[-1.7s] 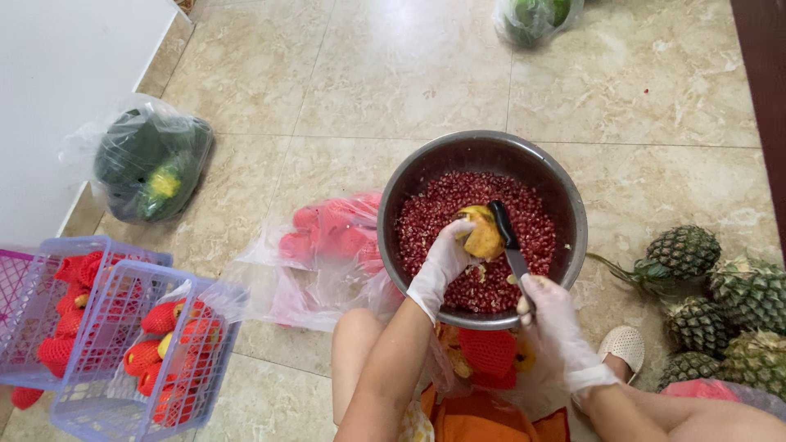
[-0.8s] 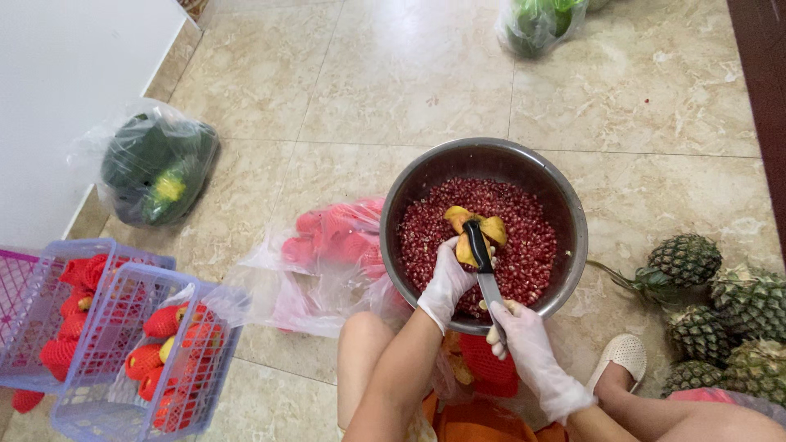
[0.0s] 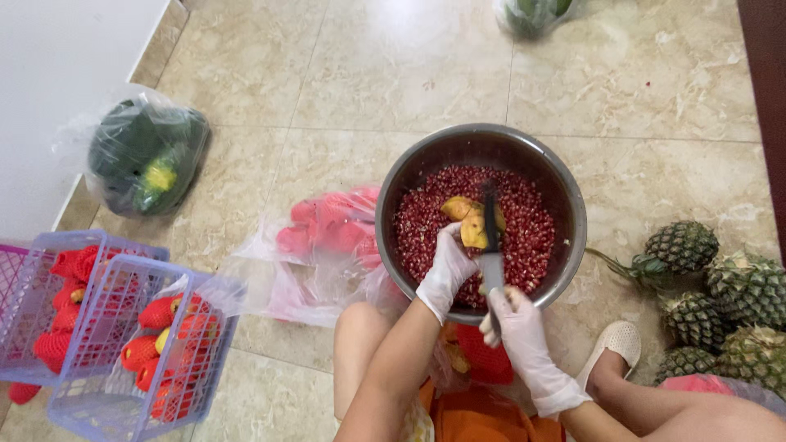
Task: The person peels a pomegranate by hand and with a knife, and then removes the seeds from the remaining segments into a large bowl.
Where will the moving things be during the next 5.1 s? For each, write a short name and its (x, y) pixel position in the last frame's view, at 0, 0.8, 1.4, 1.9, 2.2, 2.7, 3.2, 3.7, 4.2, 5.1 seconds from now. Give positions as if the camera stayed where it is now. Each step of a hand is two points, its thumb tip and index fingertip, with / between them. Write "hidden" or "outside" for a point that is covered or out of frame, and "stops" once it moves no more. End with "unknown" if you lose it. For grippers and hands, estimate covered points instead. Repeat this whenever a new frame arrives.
black-handled knife: (491, 254) (508, 252) (489, 272) (514, 248) (495, 260) (523, 236) (540, 219) (518, 251) (553, 231) (514, 242)
left hand: (461, 226)/(481, 223) (459, 230)/(476, 226) (463, 234)/(471, 227) (470, 235)/(474, 226) (470, 235)/(472, 223) (468, 223)/(478, 231) (465, 221)/(475, 215) (467, 223)/(465, 215) (454, 223)/(473, 218) (461, 224)/(477, 217)
right hand: (502, 292)/(493, 290) (506, 295)/(497, 299) (510, 297)/(496, 298) (516, 288)/(504, 293) (513, 291)/(499, 292) (520, 280)/(509, 283) (534, 270)/(515, 273) (530, 275)/(520, 281) (527, 279)/(516, 279) (506, 289)/(493, 290)

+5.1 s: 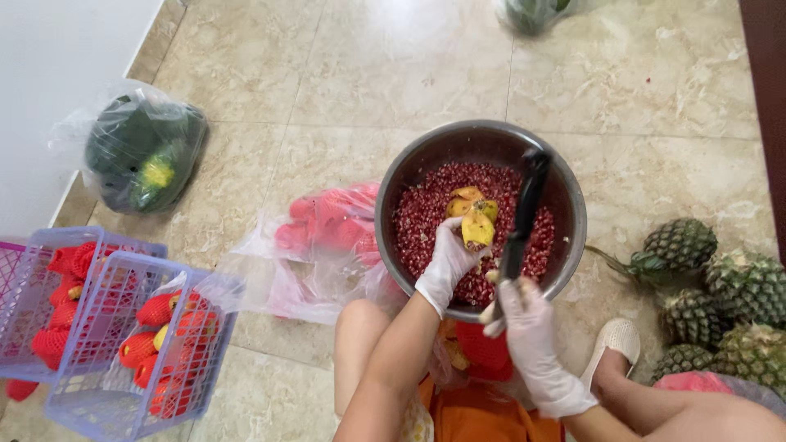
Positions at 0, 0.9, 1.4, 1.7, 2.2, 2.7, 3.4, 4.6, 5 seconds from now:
black-handled knife: (516, 242) (481, 266) (529, 243) (514, 245) (528, 222) (528, 225) (510, 247) (506, 229) (495, 248)
yellow split-open pomegranate: (473, 215) (475, 214) (477, 212) (480, 211) (478, 205) (483, 227) (480, 217) (466, 220) (468, 224)
left hand: (462, 223)/(478, 216) (464, 221)/(482, 219) (470, 226)/(484, 222) (473, 235)/(481, 220) (469, 219)/(479, 222) (464, 220)/(472, 214) (480, 226)/(482, 227) (457, 218)/(474, 217) (457, 218)/(475, 217)
right hand: (507, 289)/(493, 290) (503, 296)/(487, 298) (514, 293)/(498, 295) (515, 287)/(501, 287) (519, 275)/(509, 276) (534, 273)/(519, 270) (526, 275)/(521, 287) (505, 287)/(492, 290) (502, 291)/(491, 293)

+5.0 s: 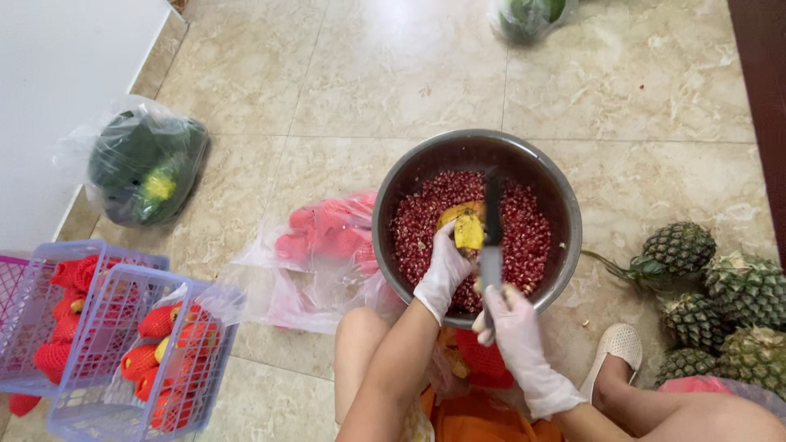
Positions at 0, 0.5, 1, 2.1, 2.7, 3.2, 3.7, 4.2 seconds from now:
black-handled knife: (491, 248) (517, 229) (488, 252) (489, 259) (503, 244) (490, 264) stops
yellow split-open pomegranate: (465, 225) (470, 211) (466, 227) (470, 220) (468, 217) (479, 215) stops
left hand: (454, 219)/(472, 218) (453, 217)/(469, 215) (453, 216)/(470, 216) (465, 223)/(474, 215) (463, 223)/(472, 217) (468, 232)/(470, 211) (468, 228)/(472, 220) (479, 245)/(484, 226)

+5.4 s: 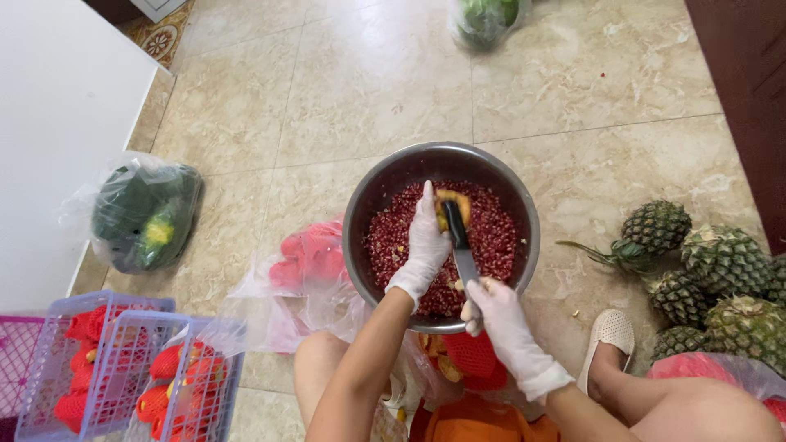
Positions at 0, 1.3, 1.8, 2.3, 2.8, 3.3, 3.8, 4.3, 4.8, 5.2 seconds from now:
black-handled knife: (462, 250) (488, 246) stops
yellow split-open pomegranate: (451, 207) (443, 236) (457, 238) (460, 239) (434, 239) (451, 341) (444, 342) (436, 344) stops
left hand: (441, 233)/(425, 185) (446, 249)/(450, 249) (463, 260)/(472, 249) (469, 261)/(479, 256) (431, 260)/(438, 244) (453, 323)/(462, 325) (460, 364)/(452, 356) (450, 276)/(450, 255) (458, 270)/(449, 245) (454, 259)/(460, 251)
right hand: (481, 276)/(469, 279) (463, 268)/(459, 254) (470, 257)/(468, 254) (472, 258)/(468, 257) (493, 267)/(501, 239) (492, 272)/(492, 252) (456, 282)/(453, 259) (467, 267)/(461, 242) (468, 262)/(464, 257) (458, 265)/(461, 253)

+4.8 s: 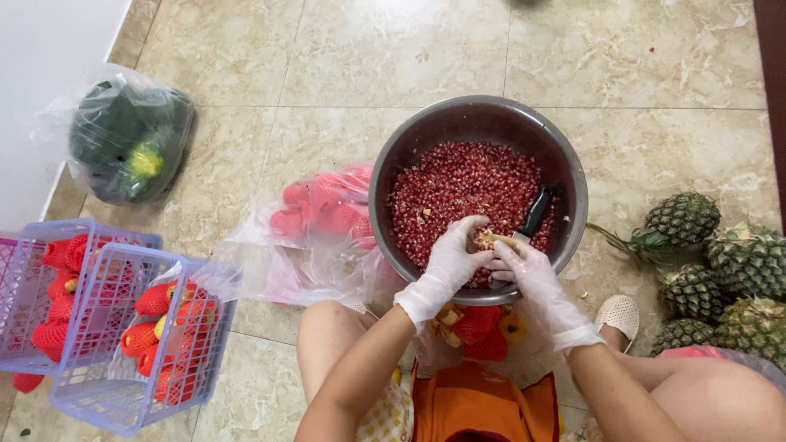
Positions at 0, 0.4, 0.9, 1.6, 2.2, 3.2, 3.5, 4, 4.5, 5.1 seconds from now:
small pomegranate pith piece: (486, 238) (490, 239) (489, 237) (495, 240) (490, 245) (487, 241) (488, 246) (489, 247) (486, 250) (488, 255)
left hand: (491, 255)/(485, 227) (488, 243)/(494, 235) (488, 243)/(494, 245) (488, 244)/(495, 251) (485, 247)/(490, 250) (478, 242)/(487, 235) (483, 256)/(485, 228) (484, 262)/(487, 236) (486, 267)/(490, 242) (486, 270)/(492, 246)
right hand: (501, 248)/(494, 242) (495, 250)/(497, 238) (495, 245)/(497, 233) (494, 242)/(494, 237) (491, 247)/(492, 242) (494, 245)/(493, 237) (499, 252)/(493, 236) (488, 252)/(490, 247) (488, 251)/(490, 249) (485, 255)/(478, 253)

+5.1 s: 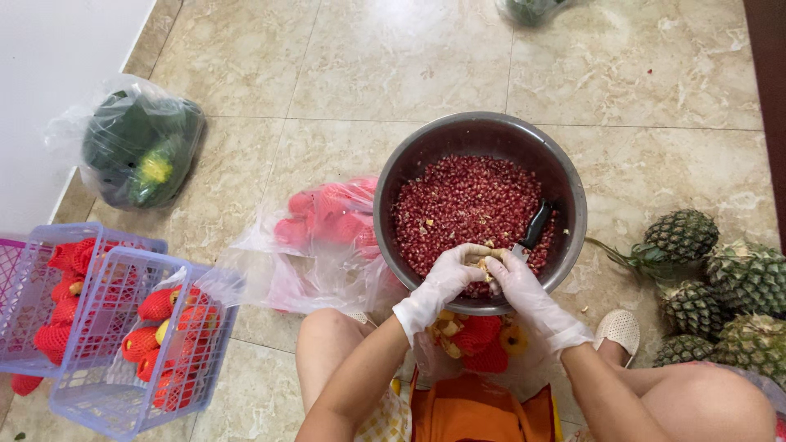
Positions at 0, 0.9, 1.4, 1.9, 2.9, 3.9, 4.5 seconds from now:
small pomegranate pith piece: (488, 260) (477, 241) (471, 230) (478, 244) (491, 259) (495, 258) (536, 244)
left hand: (486, 275)/(492, 252) (428, 223)/(437, 215) (458, 251)/(456, 226) (474, 256)/(473, 233) (479, 264)/(484, 220) (490, 265)/(494, 251) (451, 260)/(452, 251)
right hand: (485, 260)/(478, 258) (451, 235)/(451, 228) (459, 244)/(470, 244) (484, 256)/(485, 242) (489, 260)/(486, 262) (495, 259)/(495, 256) (516, 249)/(523, 252)

